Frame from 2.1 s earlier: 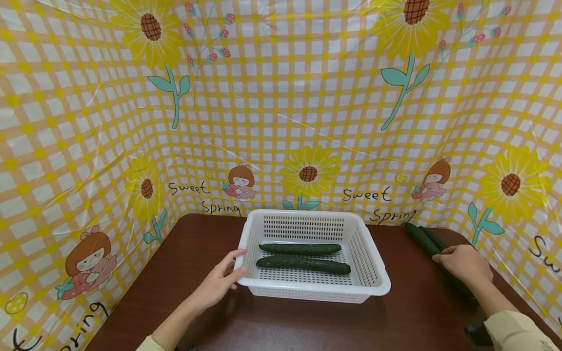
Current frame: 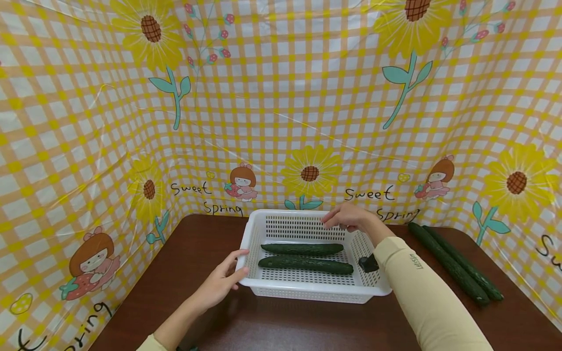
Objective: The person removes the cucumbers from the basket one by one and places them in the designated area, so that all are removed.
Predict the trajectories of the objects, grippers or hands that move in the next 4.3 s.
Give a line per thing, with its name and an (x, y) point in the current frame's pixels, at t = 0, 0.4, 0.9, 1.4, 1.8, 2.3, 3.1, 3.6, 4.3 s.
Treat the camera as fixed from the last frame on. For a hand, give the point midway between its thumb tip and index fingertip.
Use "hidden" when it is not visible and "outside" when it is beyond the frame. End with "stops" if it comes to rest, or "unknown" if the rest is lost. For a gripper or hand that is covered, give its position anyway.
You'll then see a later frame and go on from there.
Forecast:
dark green cucumber: (302, 250) (302, 250) (302, 250) (304, 246) (305, 246) (304, 247) (304, 247) (307, 246) (309, 232)
right hand: (337, 222) (332, 229) (329, 238) (331, 246) (332, 249) (332, 249) (334, 251) (335, 247) (339, 234)

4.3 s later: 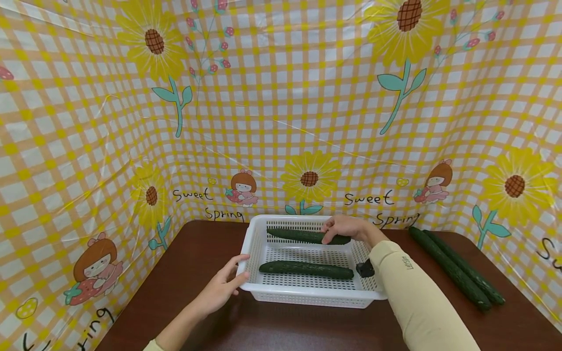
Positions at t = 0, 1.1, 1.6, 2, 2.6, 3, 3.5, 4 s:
dark green cucumber: (308, 236) (327, 218) (343, 215) (359, 214) (382, 217) (395, 221) (410, 230) (420, 241)
right hand: (339, 238) (359, 222) (370, 220) (383, 221) (404, 226) (416, 230) (439, 242) (448, 256)

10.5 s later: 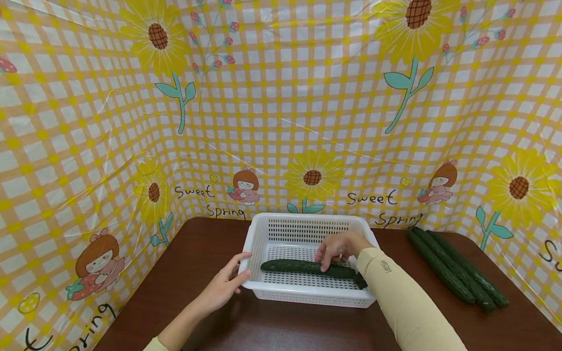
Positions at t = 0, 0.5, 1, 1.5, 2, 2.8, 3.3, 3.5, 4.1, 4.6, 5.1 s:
dark green cucumber: (308, 267) (309, 268) (307, 263) (307, 263) (308, 264) (307, 260) (308, 254) (309, 251) (315, 236) (323, 223) (340, 213)
right hand: (333, 265) (336, 267) (333, 261) (332, 261) (332, 262) (333, 257) (334, 251) (336, 247) (341, 234) (348, 225) (362, 216)

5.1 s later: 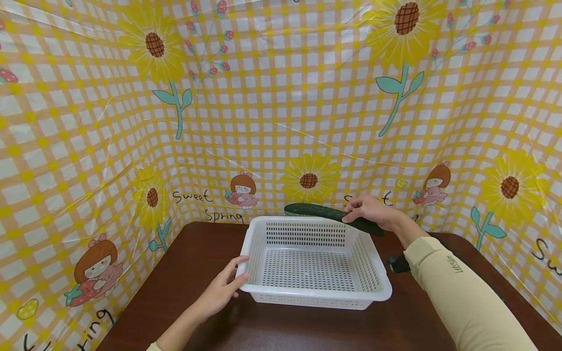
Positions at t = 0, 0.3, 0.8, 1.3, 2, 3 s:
dark green cucumber: (335, 214) (345, 212) (367, 213) (388, 220) (403, 238) (416, 260)
right hand: (358, 217) (369, 216) (389, 218) (405, 227) (419, 246) (430, 266)

